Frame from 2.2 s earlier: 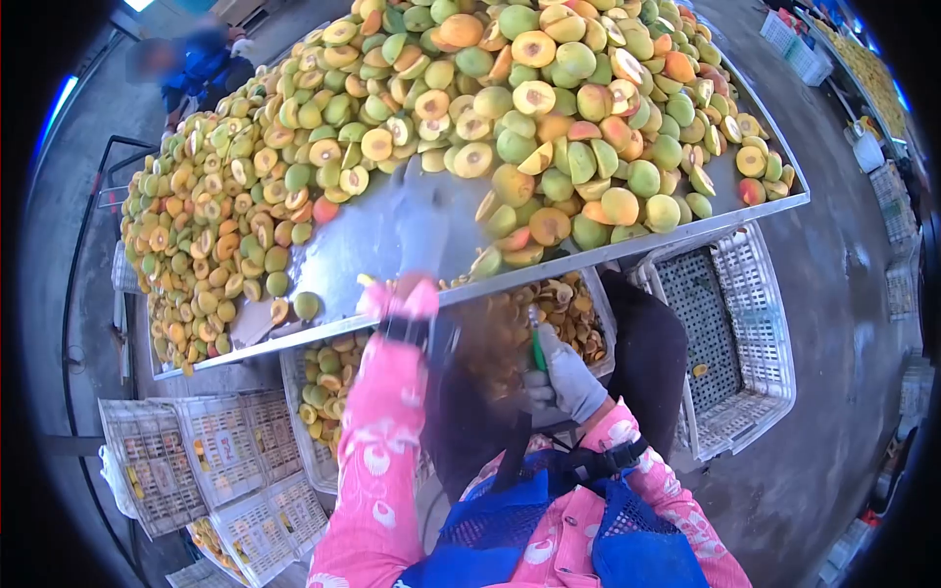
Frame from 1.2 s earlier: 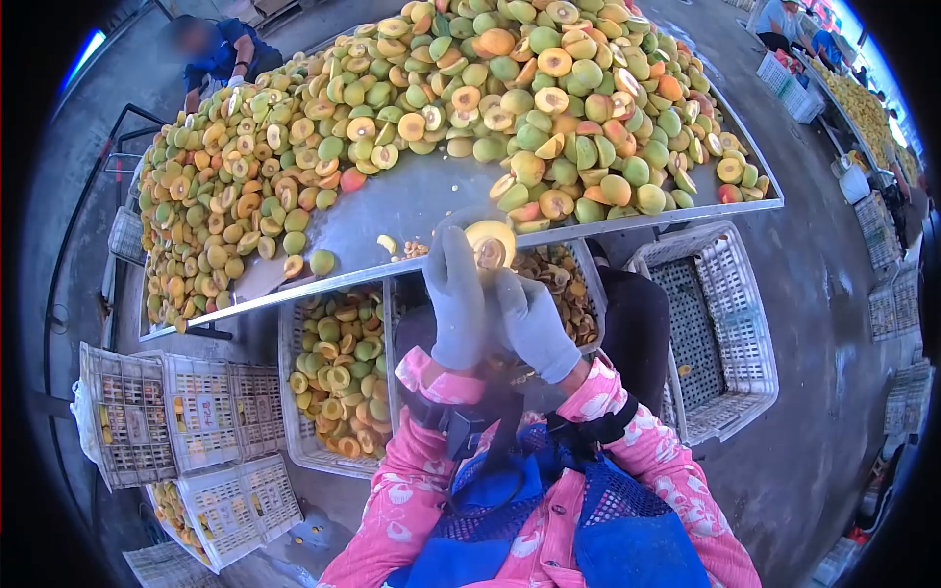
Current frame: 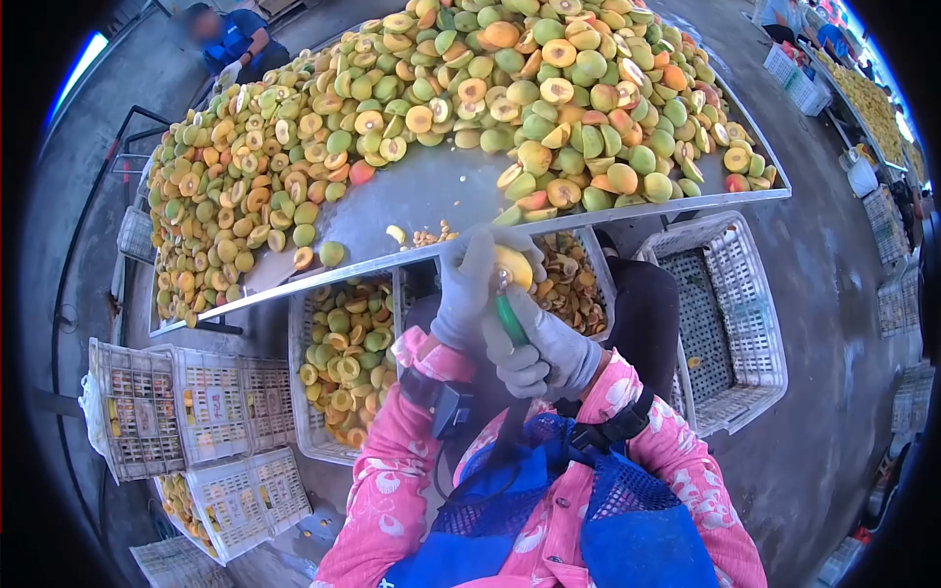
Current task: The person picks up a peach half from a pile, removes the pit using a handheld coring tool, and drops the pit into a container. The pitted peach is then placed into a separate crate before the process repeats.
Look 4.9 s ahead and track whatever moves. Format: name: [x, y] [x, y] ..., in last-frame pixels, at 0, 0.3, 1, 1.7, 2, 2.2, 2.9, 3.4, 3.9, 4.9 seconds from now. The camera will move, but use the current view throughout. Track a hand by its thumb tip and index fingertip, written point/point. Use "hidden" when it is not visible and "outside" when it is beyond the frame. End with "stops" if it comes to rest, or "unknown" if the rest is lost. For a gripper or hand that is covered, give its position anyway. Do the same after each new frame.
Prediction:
green-handled coring tool: [507, 312] [511, 307] [502, 299] [543, 271] [517, 262] [503, 278] [503, 317] [513, 323] [532, 299] [619, 247]
yellow peach half: [510, 268] [514, 265] [403, 288] hidden hidden hidden hidden hidden hidden hidden
yellow-green peach half: [509, 175] [509, 175] [509, 175] [496, 181] [483, 215] [498, 250] [485, 285] [518, 283] hidden hidden
left hand: [482, 225]/[525, 243] [494, 225]/[530, 245] [376, 268]/[388, 264] [503, 183]/[486, 169] [470, 205]/[469, 197] [496, 240]/[497, 225] [467, 253]/[495, 264] [506, 247]/[535, 263] [343, 280]/[331, 279] [550, 304]/[550, 301]
right hand: [515, 282]/[509, 346] [520, 278]/[519, 340] [503, 289]/[507, 323] [538, 275]/[551, 276] [517, 270]/[512, 285] [504, 276]/[496, 289] [496, 308]/[487, 339] [523, 300]/[515, 351] [535, 280]/[524, 322] [628, 229]/[603, 263]

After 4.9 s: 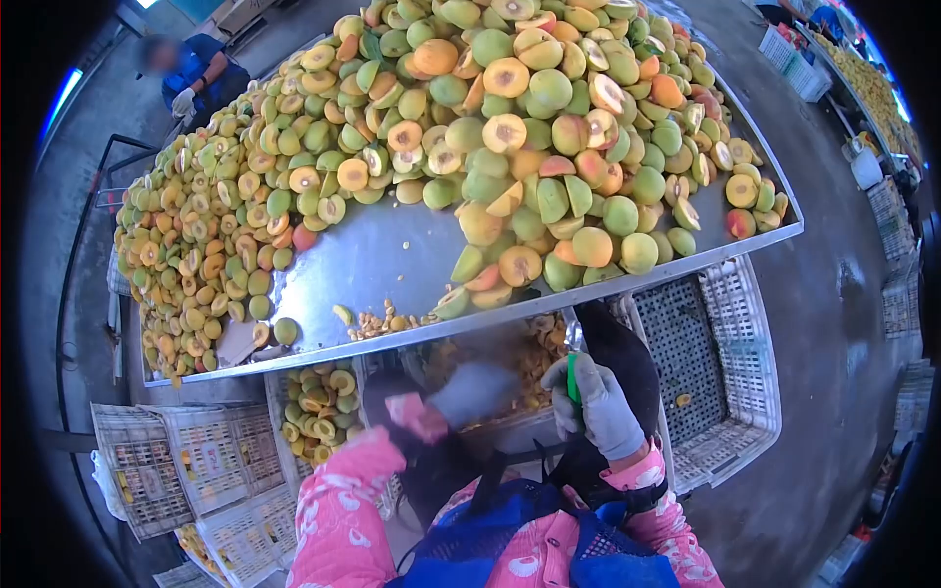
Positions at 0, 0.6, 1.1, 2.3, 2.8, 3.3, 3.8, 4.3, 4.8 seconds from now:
green-handled coring tool: [572, 370] [560, 390] [457, 420] [444, 450] [444, 448] [439, 478] [441, 480] [470, 384] [490, 351]
yellow-orange peach half: [479, 223] [456, 233] [445, 373] [433, 423] [429, 431] [436, 432] [443, 413] hidden hidden
left hand: [510, 388]/[511, 382] [472, 242]/[424, 211] [445, 384]/[446, 354] [389, 412]/[434, 397] [405, 420]/[434, 414] [419, 419]/[441, 414] [423, 403]/[441, 394] [291, 385]/[279, 382] [480, 254]/[454, 234]
right hand: [584, 352]/[553, 384] [550, 396]/[536, 397] [454, 429]/[452, 442] [446, 455]/[436, 452] [443, 448]/[437, 476] [443, 454]/[439, 501] [445, 452]/[443, 503] [462, 391]/[484, 389] [485, 354]/[502, 353]

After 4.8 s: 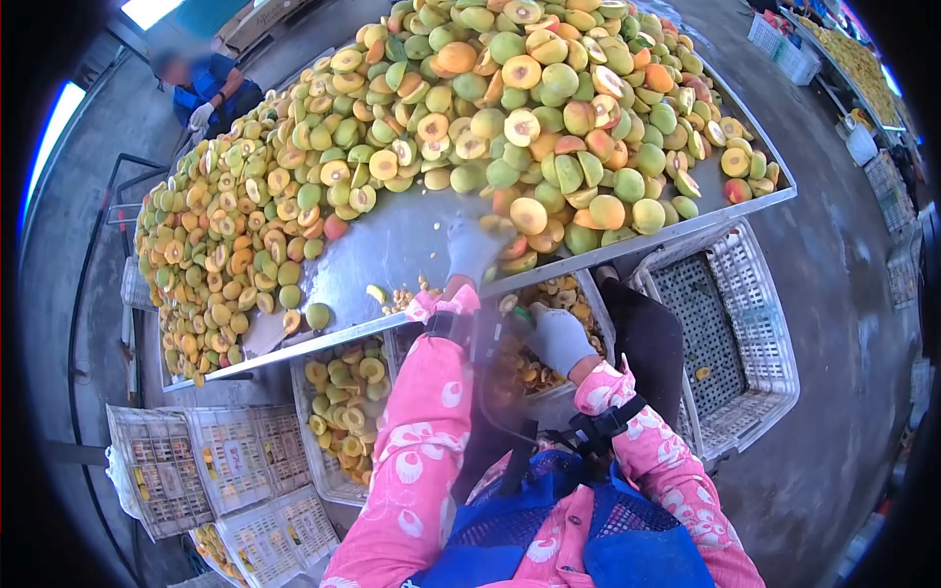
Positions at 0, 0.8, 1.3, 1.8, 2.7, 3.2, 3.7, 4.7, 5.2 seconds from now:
green-handled coring tool: [522, 313] [486, 377] [488, 423] [490, 434] [522, 332] [506, 338] [474, 387] [484, 447] [490, 427]
green-skinned peach half: [493, 228] [455, 381] [477, 395] [479, 410] hidden hidden hidden hidden hidden
small green peach half: [478, 280] [478, 280] [478, 280] [478, 280] [484, 261] [465, 320] [460, 351] [462, 364] [485, 372]
left hand: [507, 228]/[481, 213] [429, 333]/[466, 323] [464, 350]/[484, 347] [472, 368]/[495, 362] [491, 262]/[461, 272] [472, 326]/[463, 306] [441, 353]/[455, 337] [470, 367]/[483, 368] [469, 353]/[497, 366]
right hand: [518, 315]/[532, 316] [482, 383]/[478, 389] [492, 397]/[477, 435] [495, 401]/[503, 459] [521, 337]/[537, 337] [502, 344]/[503, 356] [473, 394]/[476, 409] [481, 406]/[477, 460] [492, 399]/[493, 450]

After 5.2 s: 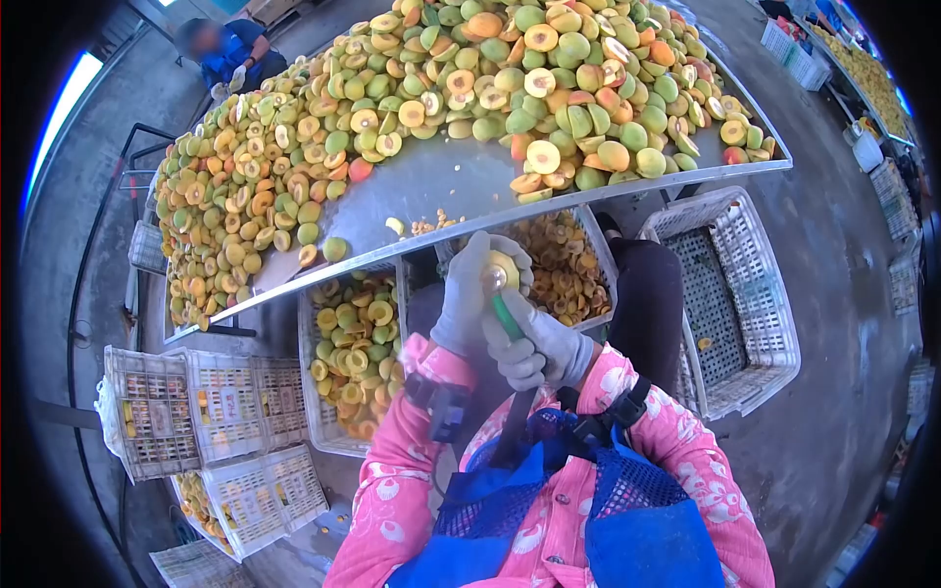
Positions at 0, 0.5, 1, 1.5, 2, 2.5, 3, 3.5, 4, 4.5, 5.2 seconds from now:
green-handled coring tool: [504, 313] [489, 300] [515, 258] [538, 238] [561, 255] [655, 253] [567, 271] [507, 297] [493, 298] [484, 303] [491, 322]
round green peach half: [487, 128] [487, 128] [487, 128] [489, 164] [502, 190] [516, 221] [532, 259] [480, 274] [470, 280] [465, 280] [484, 280]
left hand: [489, 237]/[515, 251] [461, 238]/[489, 243] [428, 190]/[419, 181] [491, 171]/[490, 149] [491, 196]/[492, 190] [589, 285]/[586, 279] [527, 244]/[537, 237] [447, 255]/[476, 244] [443, 262]/[474, 250] [447, 256]/[475, 248] [466, 244]/[499, 260]
right hand: [508, 285]/[506, 338] [485, 292]/[492, 331] [508, 255]/[523, 264] [532, 241]/[536, 247] [559, 231]/[543, 251] [660, 227]/[638, 239] [562, 272]/[556, 285] [496, 301]/[495, 319] [487, 298]/[489, 312] [479, 302]/[482, 316] [488, 295]/[489, 345]

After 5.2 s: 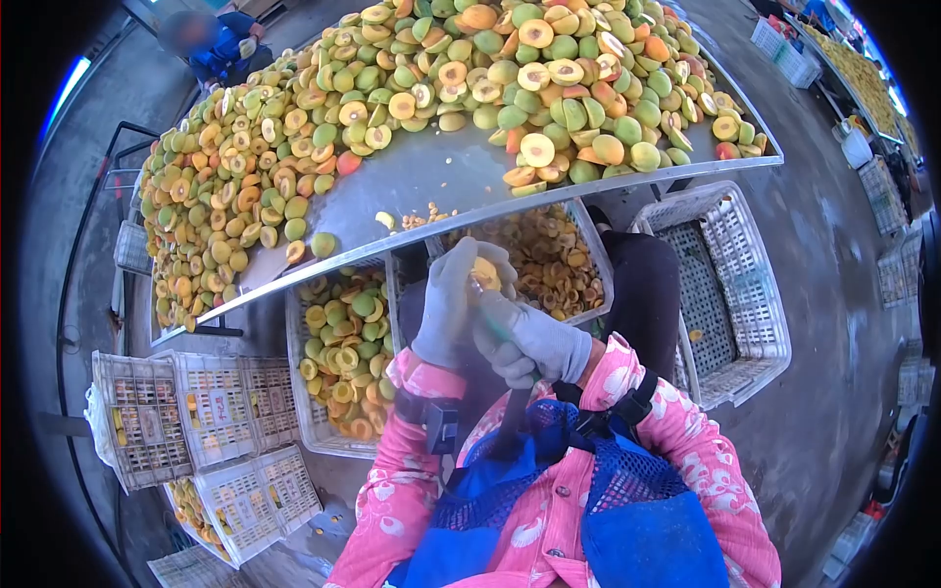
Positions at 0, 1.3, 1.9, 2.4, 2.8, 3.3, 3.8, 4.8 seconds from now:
green-handled coring tool: [493, 318] [528, 222] [503, 264] [526, 277] [553, 256] [518, 231] [506, 269] [529, 275]
orange peach half with pit: [537, 148] [514, 184] [497, 230] [416, 262] hidden hidden hidden hidden
small orange peach half: [519, 176] [519, 176] [519, 176] [519, 176] [516, 177] [510, 202] [504, 240] hidden
left hand: [466, 238]/[498, 254] [524, 181]/[510, 167] [490, 208]/[485, 192] [396, 244]/[403, 242] [506, 174]/[487, 161] [500, 187]/[501, 181] [474, 205]/[511, 206] [453, 200]/[445, 189]
right hand: [488, 291]/[490, 342] [531, 225]/[524, 239] [507, 255]/[502, 278] [534, 252]/[528, 300] [551, 247]/[538, 273] [520, 233]/[511, 253] [506, 257]/[498, 296] [524, 278]/[529, 278]

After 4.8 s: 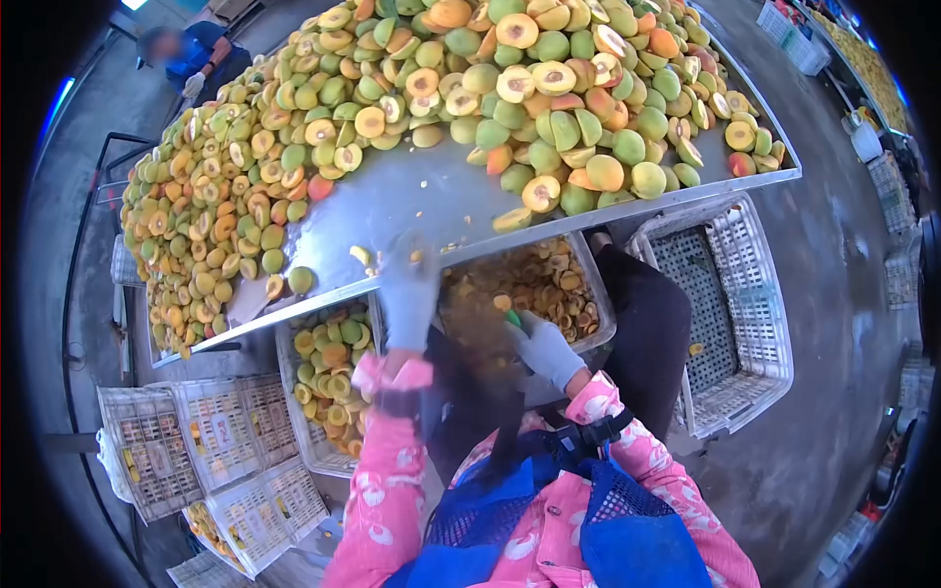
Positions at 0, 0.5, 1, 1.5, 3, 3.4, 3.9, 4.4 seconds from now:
green-handled coring tool: [513, 318] [519, 280] [484, 348] [491, 388] [477, 351] [455, 379] [466, 400] [476, 380]
thin yellow peach half: [512, 219] [497, 221] [471, 332] [483, 331] hidden hidden hidden hidden
golden peach half with pit: [541, 193] [541, 193] [541, 193] [541, 193] [450, 317] [427, 378] [450, 353] [474, 321]
left hand: [424, 246]/[414, 232] [502, 218]/[495, 208] [437, 296]/[482, 289] [454, 304]/[486, 303] [450, 306]/[438, 284] [400, 373]/[398, 336] [398, 329]/[458, 318] [441, 291]/[488, 298]
right hand: [507, 324]/[514, 318] [519, 294]/[512, 303] [485, 342]/[473, 365] [501, 358]/[490, 416] [479, 355]/[484, 358] [452, 385]/[455, 392] [470, 371]/[461, 414] [486, 350]/[477, 403]

